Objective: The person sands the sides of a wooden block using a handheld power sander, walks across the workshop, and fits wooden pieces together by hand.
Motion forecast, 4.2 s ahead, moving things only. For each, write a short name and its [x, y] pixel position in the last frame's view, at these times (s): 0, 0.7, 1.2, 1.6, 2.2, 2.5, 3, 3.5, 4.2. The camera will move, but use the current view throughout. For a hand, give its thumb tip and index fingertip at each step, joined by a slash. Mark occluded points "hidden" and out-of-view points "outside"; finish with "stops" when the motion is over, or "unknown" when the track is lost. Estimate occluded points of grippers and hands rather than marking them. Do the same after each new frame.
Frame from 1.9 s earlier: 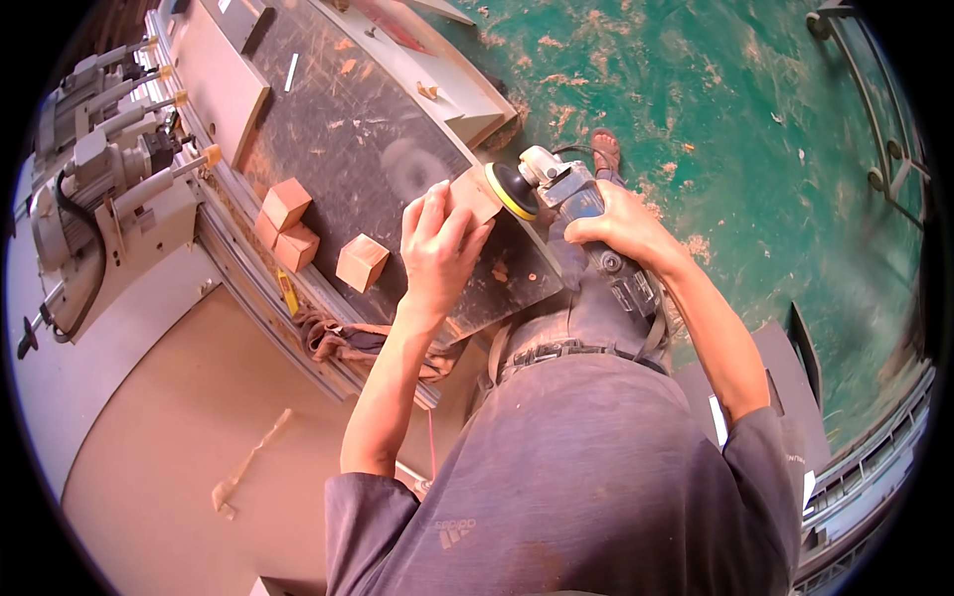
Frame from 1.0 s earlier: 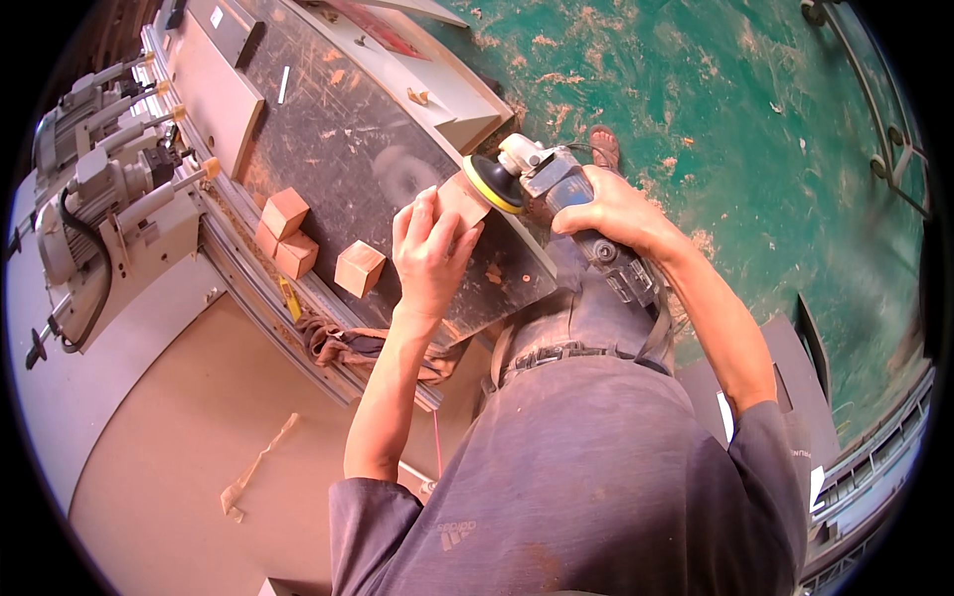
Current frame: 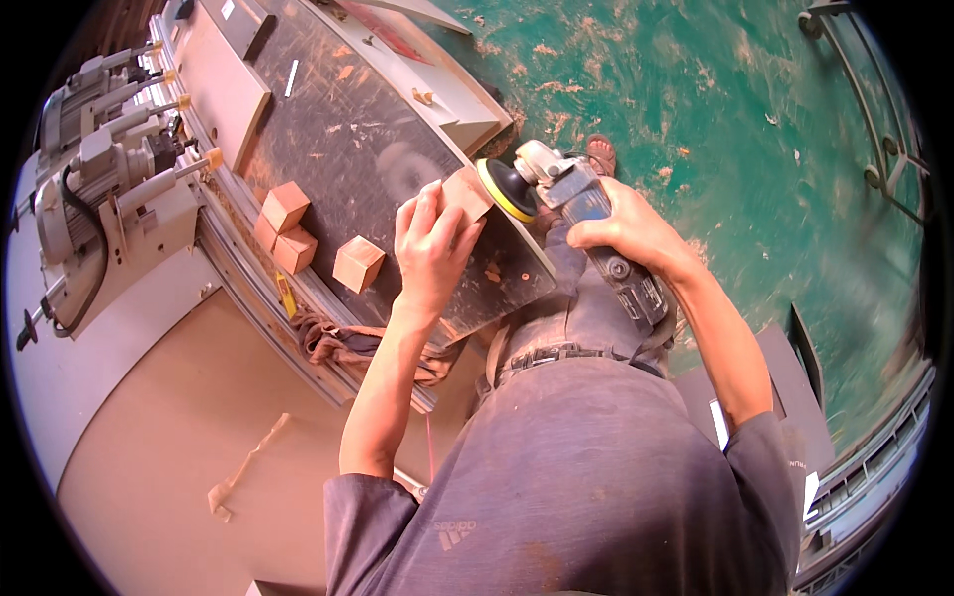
handheld power sander with yellow disc: [581, 198] [607, 235] [682, 213] [622, 156] [561, 106] [537, 135] [496, 157] [623, 177] [615, 165]
wooden block: [467, 194] [471, 189] [470, 182] [486, 170] [480, 179] [479, 182] [482, 184] [483, 182] [475, 197]
left hand: [473, 223]/[457, 211] [479, 218]/[463, 204] [483, 206]/[425, 180] [488, 193]/[472, 184] [502, 196]/[469, 187] [507, 200]/[466, 188] [507, 199]/[469, 184] [513, 201]/[480, 193] [491, 221]/[471, 214]
right hand: [575, 235]/[579, 210] [601, 268]/[600, 236] [669, 237]/[676, 216] [613, 219]/[641, 150] [555, 157]/[597, 115] [529, 174]/[573, 144] [482, 192]/[536, 160] [610, 211]/[647, 191] [604, 195]/[641, 181]

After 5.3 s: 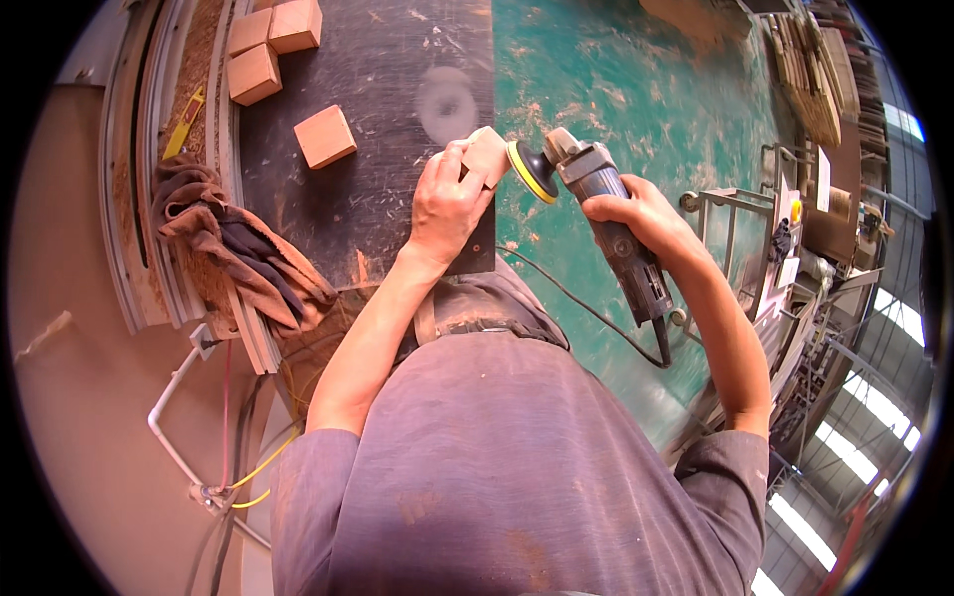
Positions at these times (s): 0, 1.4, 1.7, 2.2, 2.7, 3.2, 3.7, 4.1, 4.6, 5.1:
handheld power sander with yellow disc: [598, 185] [570, 148] [580, 155] [635, 206] [608, 180] [572, 153] [596, 213] [623, 243] [622, 215] [561, 145]
left hand: [487, 185]/[484, 161] [485, 183]/[484, 153] [486, 184]/[482, 151] [488, 207]/[477, 175] [485, 182]/[477, 158] [489, 180]/[483, 147] [488, 179]/[481, 158] [493, 180]/[477, 154] [486, 182]/[433, 148] [488, 177]/[461, 150]
right hand: [588, 207]/[596, 206] [559, 167]/[575, 169] [568, 178]/[581, 175] [628, 221]/[634, 220] [600, 195]/[604, 199] [561, 168]/[571, 175] [584, 229]/[591, 227] [617, 254]/[615, 257] [614, 228]/[615, 229] [550, 173]/[570, 171]

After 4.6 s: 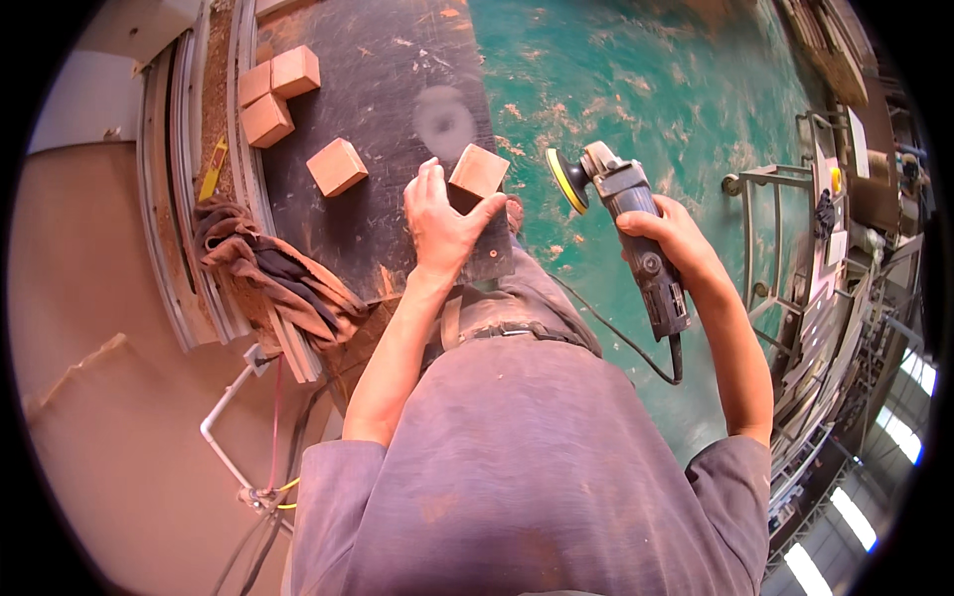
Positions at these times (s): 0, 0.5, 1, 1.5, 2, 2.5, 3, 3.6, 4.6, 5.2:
handheld power sander with yellow disc: [630, 203] [546, 141] [594, 171] [656, 204] [617, 178] [531, 141] [567, 164] [652, 203] [528, 142] [604, 183]
wooden block: [479, 171] [483, 177] [486, 170] [445, 183] [462, 174] [471, 172] [470, 170] [459, 174] [473, 178] [477, 172]
left hand: [493, 189]/[439, 164] [496, 184]/[464, 162] [500, 190]/[464, 162] [461, 197]/[415, 159] [475, 191]/[434, 159] [484, 179]/[448, 160] [485, 178]/[449, 162] [469, 194]/[433, 162] [485, 184]/[451, 162] [489, 190]/[450, 164]
right hand: [620, 217]/[628, 219] [535, 171]/[565, 166] [582, 196]/[602, 187] [648, 217]/[656, 219] [609, 194]/[621, 195] [518, 171]/[549, 164] [555, 190]/[579, 182] [643, 215]/[652, 216] [518, 174]/[550, 161] [590, 207]/[609, 195]

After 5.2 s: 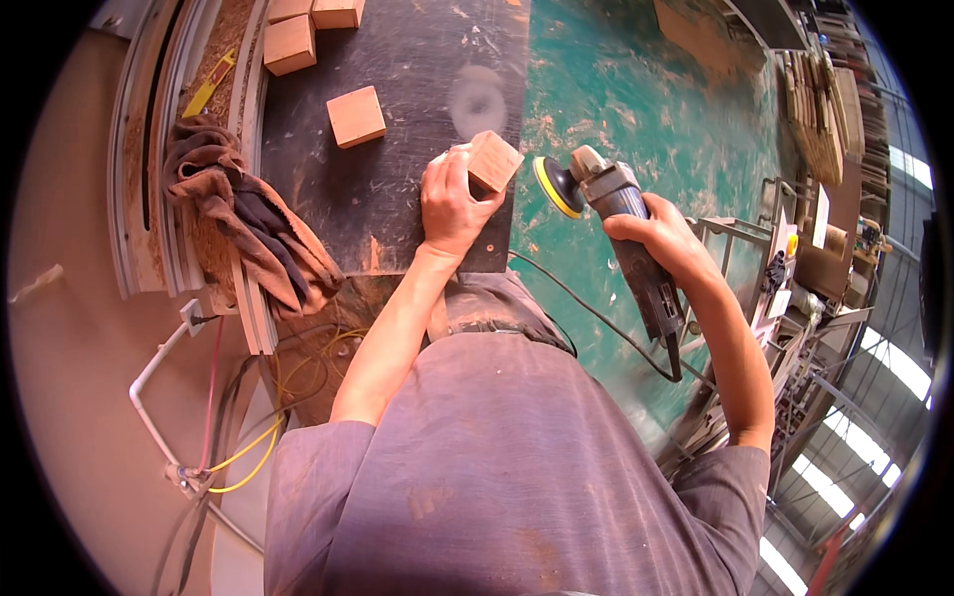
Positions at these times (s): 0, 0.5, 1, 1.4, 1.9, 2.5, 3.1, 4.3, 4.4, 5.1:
handheld power sander with yellow disc: [622, 206] [644, 229] [604, 184] [578, 159] [633, 219] [638, 205] [582, 139] [640, 255] [638, 258] [625, 279]
wooden block: [492, 162] [474, 156] [488, 163] [492, 167] [489, 163] [478, 155] [487, 153] [480, 151] stops
left hand: [496, 183]/[469, 147] [487, 175]/[452, 141] [500, 180]/[468, 150] [501, 178]/[473, 150] [499, 183]/[466, 151] [489, 175]/[448, 128] [494, 165]/[473, 136] [494, 170]/[463, 131] [494, 170]/[462, 130] [489, 163]/[459, 138]
right hand: [609, 225]/[619, 217] [636, 240]/[639, 236] [591, 201]/[600, 198] [568, 182]/[585, 177] [625, 235]/[631, 230] [628, 219]/[632, 219] [573, 162]/[587, 162] [637, 260]/[632, 266] [635, 263]/[629, 268] [629, 278]/[612, 281]

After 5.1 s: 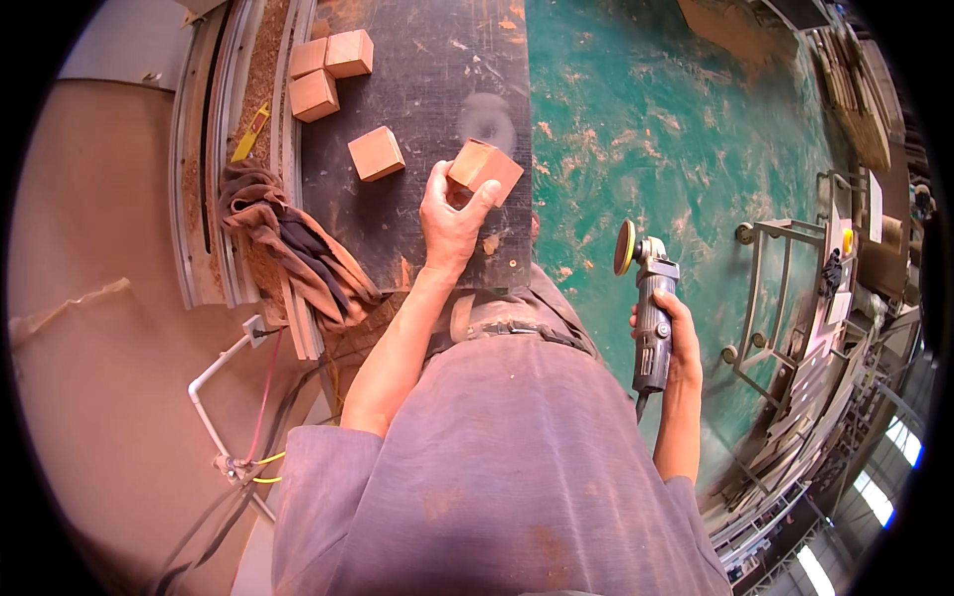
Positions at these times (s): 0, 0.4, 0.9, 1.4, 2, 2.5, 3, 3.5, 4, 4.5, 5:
handheld power sander with yellow disc: [656, 289] [659, 282] [629, 194] [556, 152] [667, 223] [661, 223] [593, 165] [566, 143] [590, 153] [679, 206] [638, 184]
wooden block: [486, 171] [496, 176] [506, 175] [507, 182] [504, 175] [496, 172] [508, 174] [514, 181] [513, 175] stops
left hand: [499, 183]/[473, 163] [503, 187]/[466, 173] [517, 193]/[482, 168] [520, 188]/[487, 169] [514, 214]/[471, 168] [498, 197]/[480, 157] [533, 203]/[489, 164] [532, 188]/[491, 161] [533, 189]/[490, 162] [506, 208]/[469, 160] [523, 191]/[493, 155]
right hand: [658, 287]/[645, 292] [660, 283]/[649, 292] [617, 214]/[628, 210] [544, 183]/[580, 174] [655, 237]/[666, 235] [647, 238]/[657, 238] [578, 188]/[602, 183] [554, 172]/[590, 159] [582, 184]/[615, 169] [669, 222]/[682, 218] [628, 202]/[639, 205]

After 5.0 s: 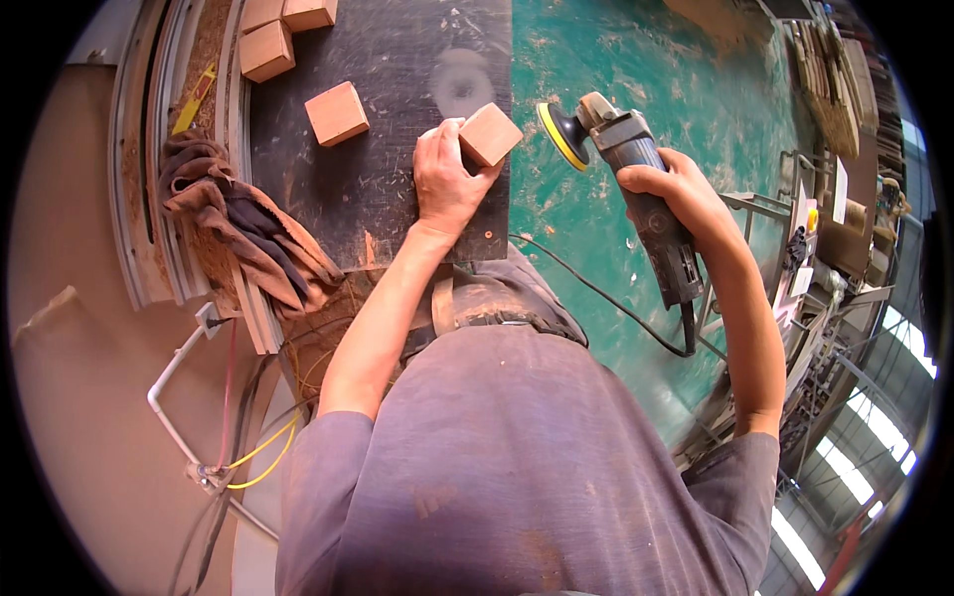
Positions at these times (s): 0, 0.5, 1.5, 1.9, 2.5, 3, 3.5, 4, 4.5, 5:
handheld power sander with yellow disc: [632, 155] [572, 112] [667, 220] [650, 199] [583, 120] [605, 151] [661, 218] [659, 195] [601, 125] [682, 165]
wooden block: [489, 136] [492, 137] [490, 133] [487, 132] [494, 135] [492, 135] [492, 140] [473, 138] [486, 139] [458, 122]
left hand: [498, 156]/[468, 117] [501, 149]/[470, 121] [472, 167]/[442, 103] [481, 160]/[468, 113] [502, 156]/[469, 127] [503, 156]/[469, 127] [483, 182]/[452, 115] [486, 160]/[460, 119] [493, 160]/[462, 125] [443, 130]/[450, 110]
right hand: [623, 174]/[629, 176] [558, 137]/[579, 138] [658, 230]/[660, 231] [641, 214]/[646, 213] [573, 145]/[592, 145] [593, 175]/[610, 170] [652, 232]/[656, 227] [650, 207]/[654, 205] [594, 150]/[607, 149] [682, 177]/[668, 176]

